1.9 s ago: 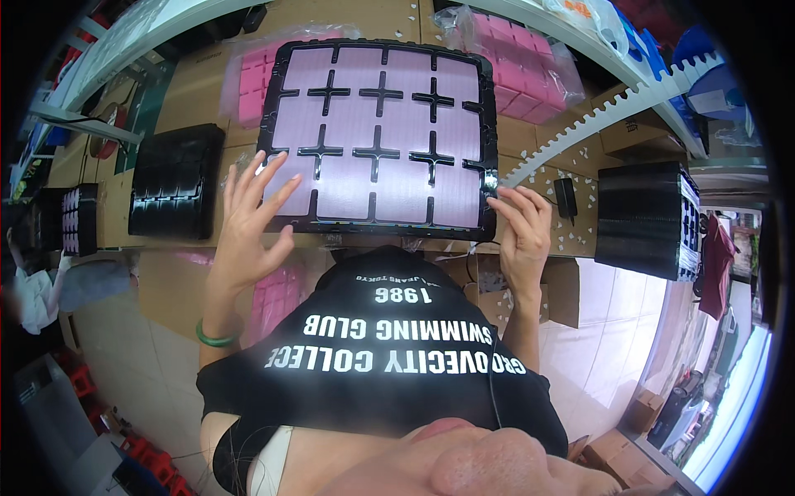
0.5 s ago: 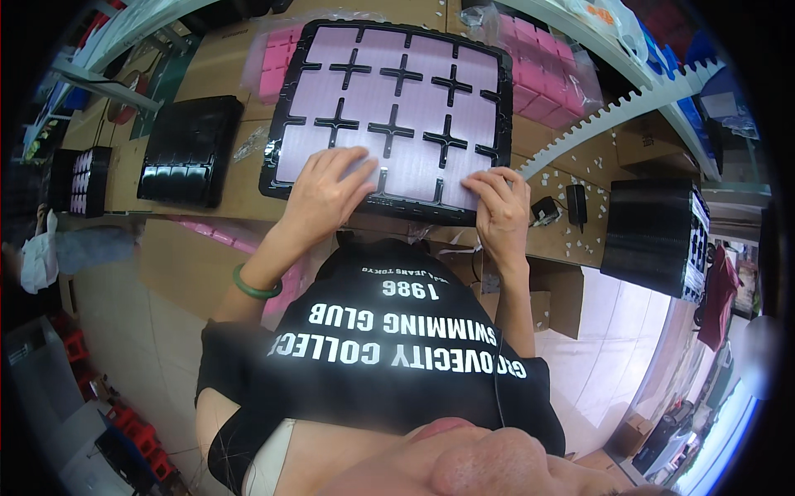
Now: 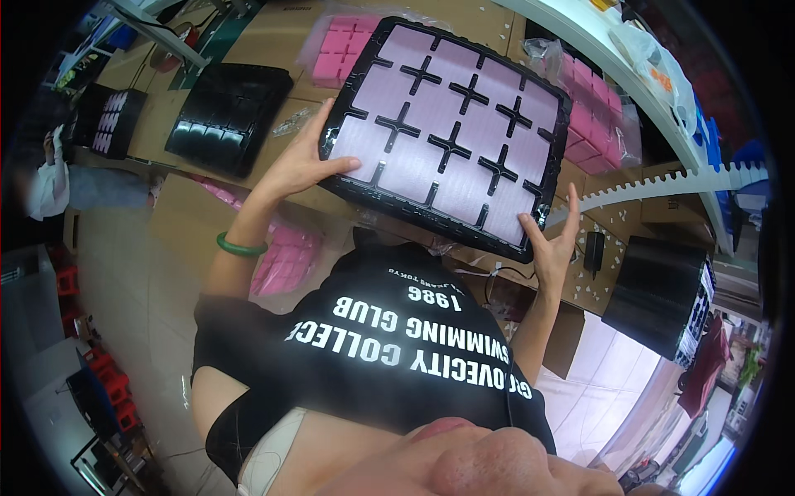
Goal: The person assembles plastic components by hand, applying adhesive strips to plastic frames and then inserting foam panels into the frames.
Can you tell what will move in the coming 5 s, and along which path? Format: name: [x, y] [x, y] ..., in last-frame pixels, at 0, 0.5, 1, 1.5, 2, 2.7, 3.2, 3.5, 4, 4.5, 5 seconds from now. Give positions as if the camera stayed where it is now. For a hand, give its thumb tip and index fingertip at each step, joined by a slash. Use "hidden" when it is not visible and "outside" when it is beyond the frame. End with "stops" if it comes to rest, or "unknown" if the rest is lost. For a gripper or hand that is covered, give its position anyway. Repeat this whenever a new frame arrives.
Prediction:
black plastic tray with pink foam lining: [450, 130] [444, 135] [445, 141] [437, 134] [445, 126] [442, 132] [442, 131] [408, 116] [262, 112] [214, 119] [239, 115]
left hand: [348, 159]/[330, 102] [397, 53]/[362, 28] [404, 54]/[378, 22] [385, 75]/[359, 30] [353, 167]/[319, 99] [352, 155]/[317, 93] [349, 155]/[332, 108] [290, 84]/[302, 70] [136, 94]/[139, 72] [248, 155]/[250, 138] [280, 108]/[273, 89]
right hand: [528, 217]/[567, 189] [538, 111]/[575, 99] [531, 104]/[560, 90] [532, 123]/[569, 94] [494, 210]/[540, 169] [496, 222]/[548, 183] [512, 229]/[560, 198] [519, 218]/[565, 189] [510, 216]/[544, 192] [512, 248]/[540, 229] [598, 203]/[621, 199]

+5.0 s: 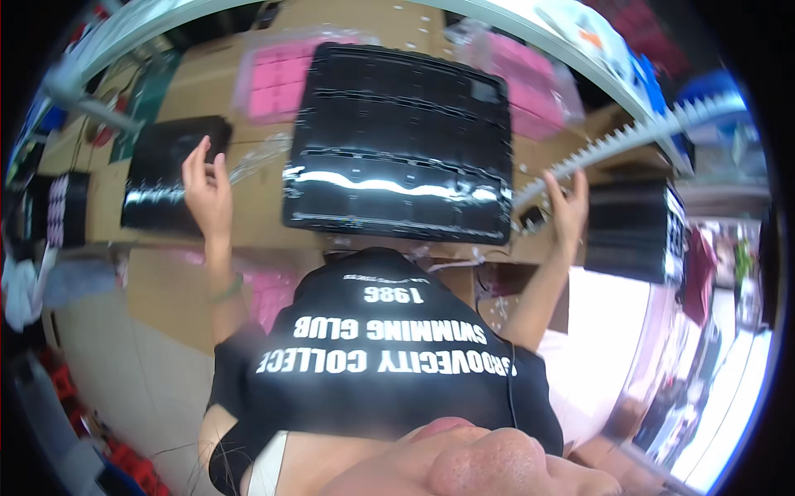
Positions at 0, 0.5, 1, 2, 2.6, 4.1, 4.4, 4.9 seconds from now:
long white strip of adhesive tabs: [627, 139] [602, 181] [605, 194] [583, 210] [590, 209] [404, 207] [390, 199] [426, 192]
small white adhesive tab: hidden hidden [516, 236] [469, 193] [485, 192] hidden hidden hidden
small white adhesive tab: hidden hidden hidden hidden hidden [336, 180] [339, 182] [366, 185]
left hand: [222, 158]/[212, 140] [514, 249]/[519, 227] [505, 255]/[504, 270] [471, 276]/[470, 283] [463, 276]/[466, 274] [379, 254]/[381, 263] [372, 254]/[376, 263] [387, 255]/[389, 264]
right hand: [546, 177]/[568, 167] [553, 204]/[548, 189] [517, 243]/[508, 233] [478, 187]/[479, 184] [493, 198]/[496, 195] [343, 172]/[345, 164] [347, 171]/[350, 166] [384, 184]/[385, 180]

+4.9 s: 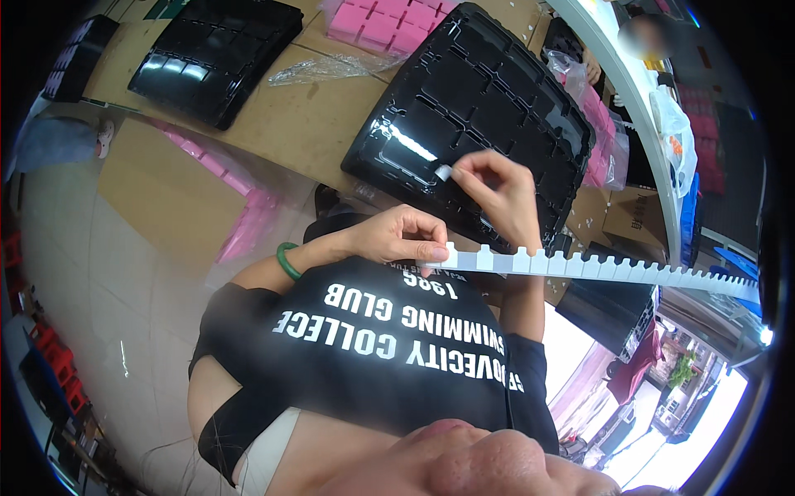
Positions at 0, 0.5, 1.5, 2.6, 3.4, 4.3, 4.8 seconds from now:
long white strip of adhesive tabs: [602, 270] [598, 277] [600, 271] [616, 279] [625, 267] stops
small white adhesive tab: [443, 172] [427, 165] [426, 150] stops
small white adhesive tab: hidden hidden hidden [572, 129] [570, 128] [581, 144] [579, 139]
left hand: [444, 259]/[437, 268] [447, 269]/[437, 275] [444, 260]/[435, 267] [451, 275]/[442, 282] [459, 259]/[449, 268] [463, 255]/[456, 263] [465, 256]/[460, 263]
right hand: [462, 181]/[462, 176] [442, 164]/[444, 158] [526, 278]/[528, 274] [579, 132]/[578, 130] [573, 130]/[575, 130] [589, 149]/[589, 148] [584, 142]/[584, 143]

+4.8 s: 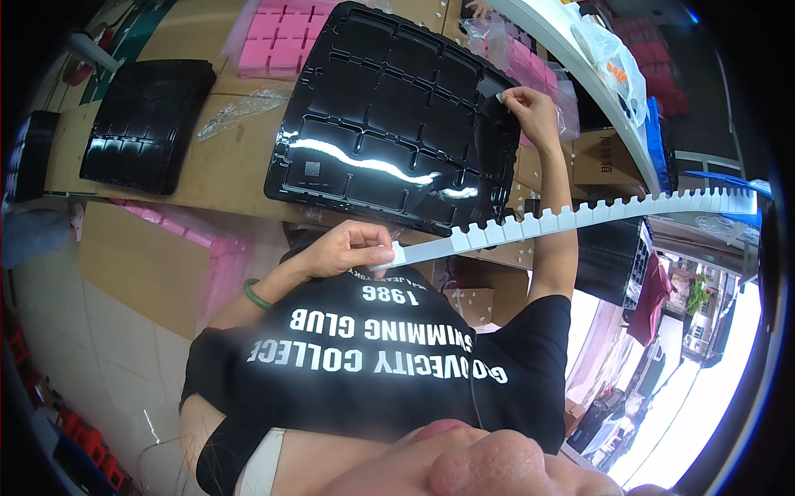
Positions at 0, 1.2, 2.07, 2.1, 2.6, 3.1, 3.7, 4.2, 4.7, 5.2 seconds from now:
long white strip of adhesive tabs: [578, 217] [557, 234] [560, 226] [560, 226] [558, 226] [571, 222] [587, 192] [632, 169] stops
small white adhesive tab: hidden [386, 255] [391, 35] [390, 36] [382, 27] [375, 25] hidden hidden hidden hidden
pink slotted foam sheet: [283, 37] [283, 37] [283, 37] [283, 37] [283, 37] [283, 37] [283, 37] [283, 37] [283, 37] [291, 18]
left hand: [389, 257]/[388, 264] [367, 256]/[373, 266] [346, 250]/[345, 264] [346, 250]/[345, 264] [353, 254]/[353, 268] [382, 257]/[380, 269] [411, 279]/[422, 246] [242, 124]/[241, 128] [296, 71]/[296, 68] [321, 10]/[323, 5]
right hand: [506, 99]/[508, 99] [387, 254]/[382, 250] [395, 31]/[396, 33] [395, 31]/[396, 32] [390, 20]/[391, 20] [379, 24]/[385, 19] [539, 144]/[535, 149] [553, 272]/[559, 259] [596, 274]/[594, 267] [558, 199]/[554, 190]

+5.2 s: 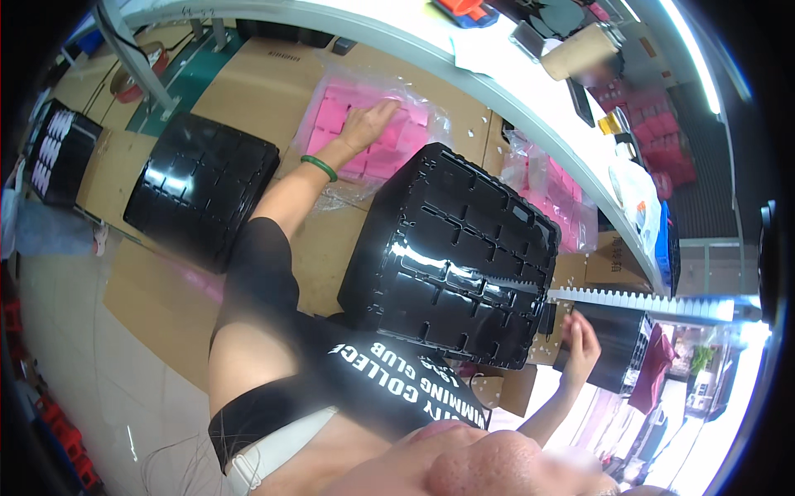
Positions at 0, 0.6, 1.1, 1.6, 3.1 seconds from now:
pink slotted foam sheet: [370, 130] [462, 149] [558, 183] [559, 194] [492, 254]
left hand: [391, 116]/[393, 111] [565, 135]/[568, 132] [581, 135]/[586, 130] [578, 140]/[606, 145] [390, 269]/[428, 254]
right hand: [574, 322]/[572, 312] [498, 122]/[516, 109] [516, 160]/[537, 142] [561, 164]/[559, 155] unknown

